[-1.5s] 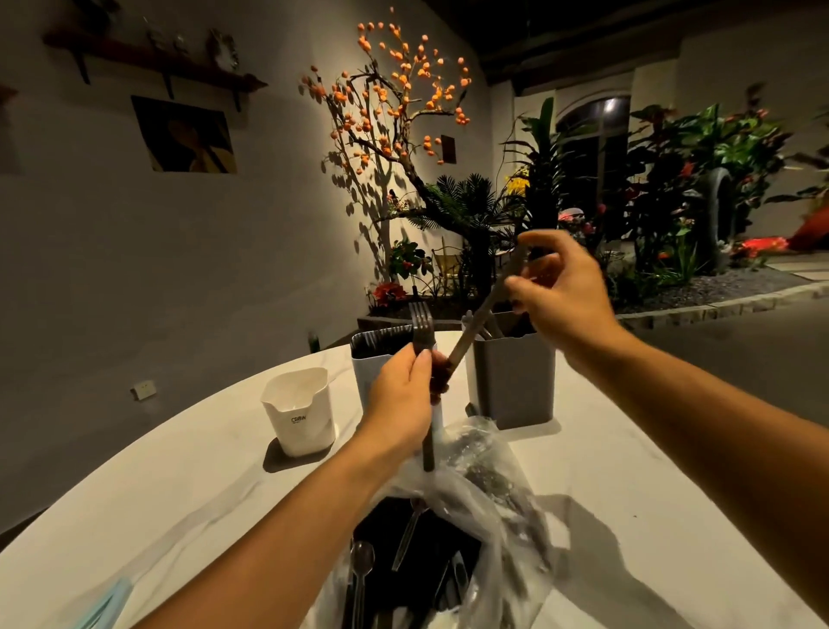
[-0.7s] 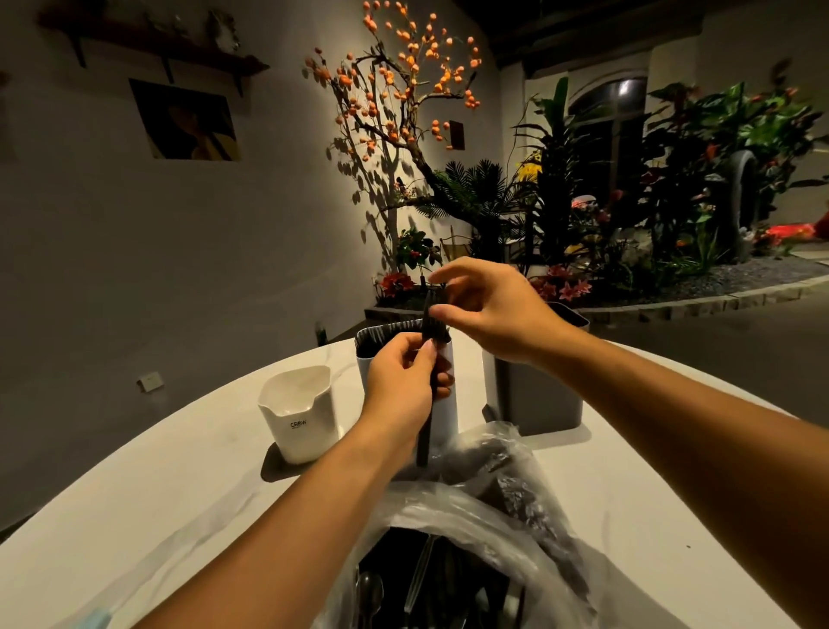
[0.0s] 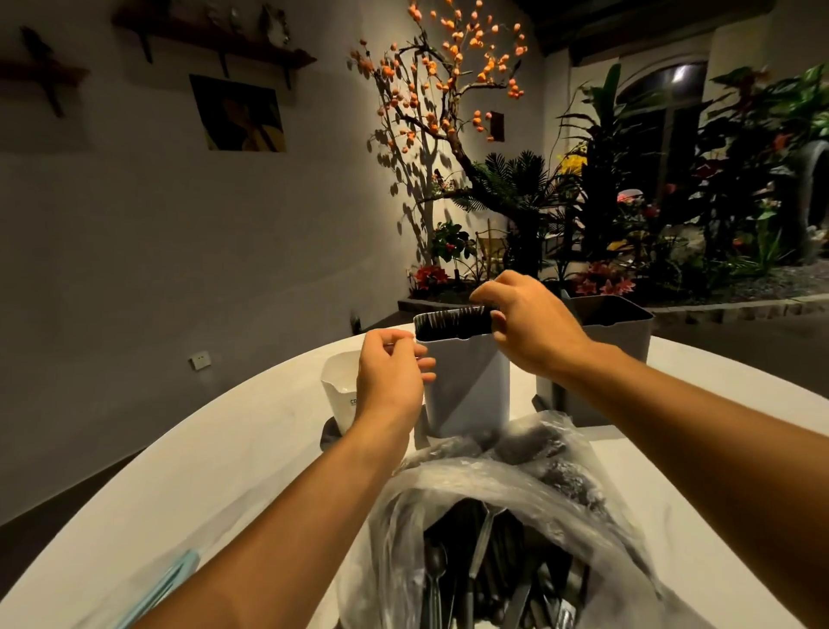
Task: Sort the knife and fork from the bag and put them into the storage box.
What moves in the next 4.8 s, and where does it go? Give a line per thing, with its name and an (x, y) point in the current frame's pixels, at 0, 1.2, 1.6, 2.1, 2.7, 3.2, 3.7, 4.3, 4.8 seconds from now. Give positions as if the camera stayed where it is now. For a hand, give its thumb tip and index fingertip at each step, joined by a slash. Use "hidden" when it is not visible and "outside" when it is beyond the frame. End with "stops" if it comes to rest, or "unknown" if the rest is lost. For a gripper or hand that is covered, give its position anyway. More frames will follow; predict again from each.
black plastic fork: hidden hidden hidden hidden hidden outside outside outside (456, 602)
left hand: (397, 338)/(410, 333) (387, 524)/(409, 531) (442, 561)/(464, 572) (397, 546)/(422, 586) (423, 555)/(447, 593) (434, 609)/(467, 603) (428, 566)/outside (432, 590)/outside (473, 608)/outside
right hand: (485, 321)/(473, 299) (478, 617)/(426, 556) (482, 607)/(436, 561) (486, 618)/(450, 569) (513, 617)/(470, 560) (488, 618)/(458, 562) outside/(434, 599) outside/(437, 627) (482, 564)/(464, 548)

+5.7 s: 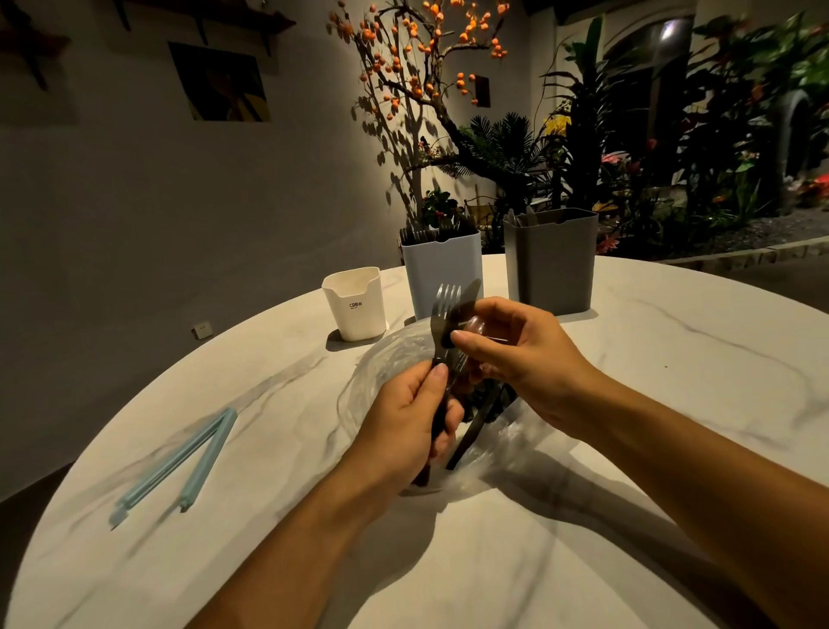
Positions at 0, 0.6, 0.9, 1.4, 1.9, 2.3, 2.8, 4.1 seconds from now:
black plastic fork: (437, 380) (432, 383) (438, 372) (466, 303) (460, 232) (468, 233) (470, 233) (425, 212)
clear plastic spoon: (460, 359) (455, 346) (453, 332) (479, 270) (464, 205) (475, 224) (477, 222) (372, 245)
dark plastic knife: hidden hidden (465, 341) (488, 253) (510, 219) (555, 150) (536, 215) hidden
left hand: (444, 364)/(467, 384) (448, 361)/(463, 390) (443, 344)/(472, 377) (475, 278)/(500, 309) (456, 211)/(484, 233) (467, 226)/(487, 238) (467, 229)/(491, 250) (366, 255)/(377, 271)
right hand: (455, 333)/(451, 312) (461, 332)/(450, 329) (472, 294)/(455, 299) (503, 231)/(501, 197) (538, 173)/(550, 140) (592, 97)/(611, 58) (543, 216)/(538, 194) (425, 214)/(427, 205)

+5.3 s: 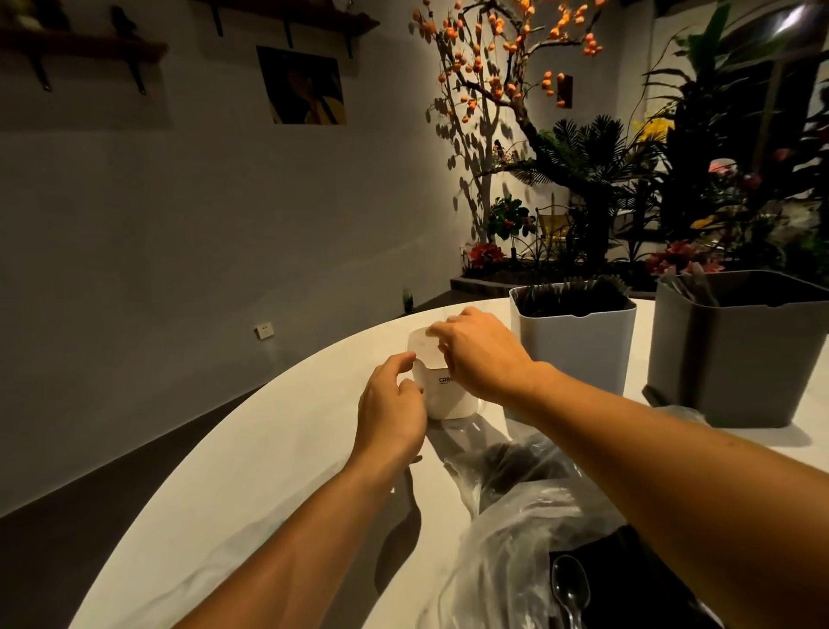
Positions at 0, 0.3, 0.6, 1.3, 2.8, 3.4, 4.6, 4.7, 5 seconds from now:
bunch of black plastic forks: hidden hidden hidden (670, 611) outside outside outside outside outside
left hand: (403, 374)/(411, 347) (410, 381)/(423, 352) (482, 425)/(492, 418) outside/(633, 534) (569, 564)/(616, 617) outside outside outside outside
right hand: (438, 349)/(425, 326) (475, 344)/(461, 333) (528, 436)/(537, 443) outside/(635, 545) outside/(642, 585) outside/(632, 598) (749, 552)/(747, 616) (755, 567)/(742, 602) (744, 578)/(741, 605)

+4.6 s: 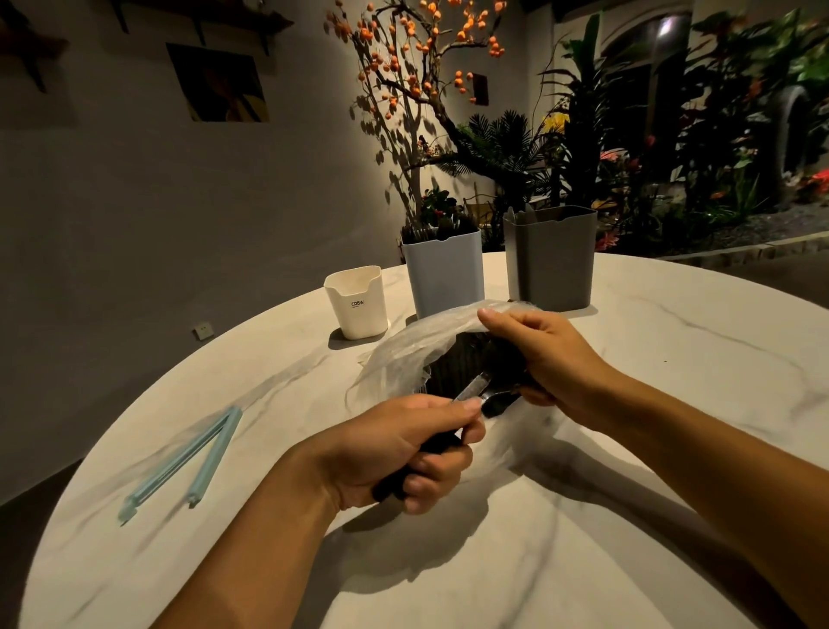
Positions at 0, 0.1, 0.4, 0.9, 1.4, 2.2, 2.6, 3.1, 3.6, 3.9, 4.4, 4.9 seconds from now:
bunch of black plastic forks: (443, 434) (444, 426) (448, 435) (432, 414) (427, 418) (446, 414) (445, 403) (436, 326) (428, 253) (472, 170) (438, 211) (445, 217)
left hand: (478, 402)/(467, 443) (476, 387)/(474, 436) (494, 390)/(500, 424) (461, 364)/(470, 400) (465, 368)/(458, 412) (450, 342)/(494, 412) (438, 337)/(473, 406) (429, 263)/(441, 299) (416, 205)/(434, 258) (407, 239)/(411, 225) (417, 258)/(405, 213) (399, 251)/(397, 205)
right hand: (481, 310)/(485, 344) (479, 312)/(481, 337) (472, 316)/(474, 331) (486, 306)/(467, 324) (473, 347)/(467, 336) (471, 331)/(462, 317) (450, 317)/(451, 285) (443, 251)/(438, 207) (438, 190)/(431, 162) (491, 127)/(492, 95) (444, 194)/(435, 173) (452, 215)/(438, 204)

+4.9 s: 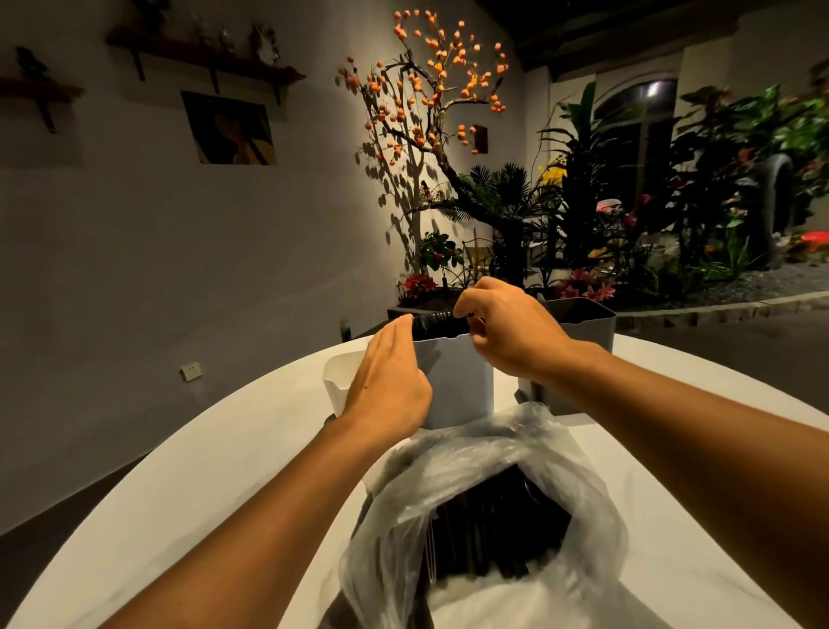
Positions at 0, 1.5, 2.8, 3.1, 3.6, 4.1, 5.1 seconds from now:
bunch of dark plastic knives: hidden hidden (451, 570) (445, 564) (440, 573) (454, 597) (431, 526)
left hand: (408, 363)/(407, 309) (518, 604)/(435, 481) (486, 575)/(459, 517) (466, 563)/(454, 512) (431, 532)/(444, 515) (474, 565)/(477, 544) (408, 522)/(400, 493)
right hand: (467, 323)/(452, 309) (493, 578)/(466, 534) (483, 596)/(454, 543) (477, 599)/(445, 548) (465, 597)/(440, 543) (440, 623)/(447, 566) (510, 516)/(499, 511)

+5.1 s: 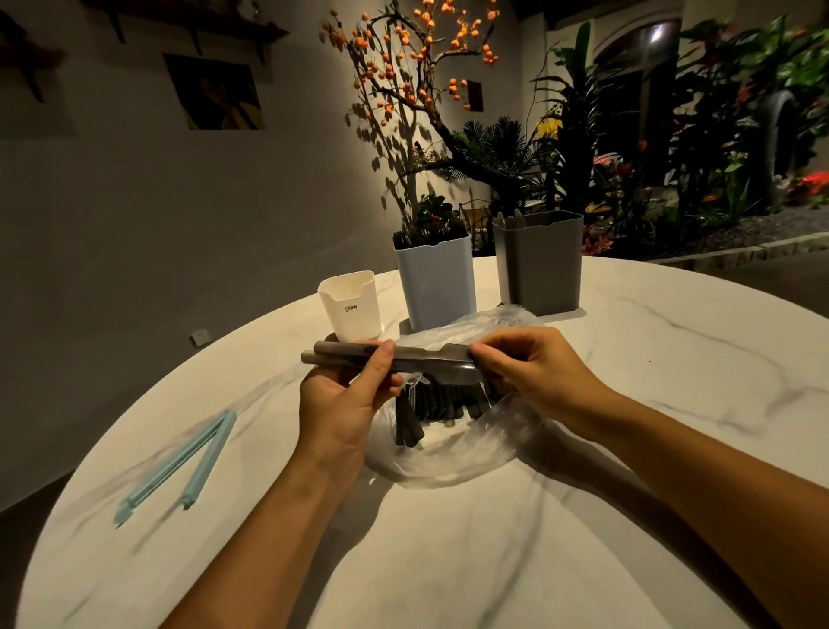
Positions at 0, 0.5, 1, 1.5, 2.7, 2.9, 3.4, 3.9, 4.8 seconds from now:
bunch of dark plastic knives: (408, 359) (413, 363) (427, 361) (424, 378) (428, 336) (440, 315) (461, 266) (505, 204) (517, 219)
left hand: (387, 348)/(383, 342) (383, 349)/(368, 346) (386, 337)/(325, 317) (451, 375)/(434, 362) (438, 337)/(459, 346) (428, 304)/(462, 322) (450, 251)/(464, 299) (490, 186)/(513, 236) (496, 247)/(505, 223)
right hand: (472, 349)/(463, 345) (468, 348)/(449, 351) (477, 357)/(467, 347) (478, 315)/(458, 330) (396, 286)/(395, 227) (409, 257)/(413, 235) (458, 217)/(450, 177) (506, 180)/(499, 173) (527, 214)/(527, 217)

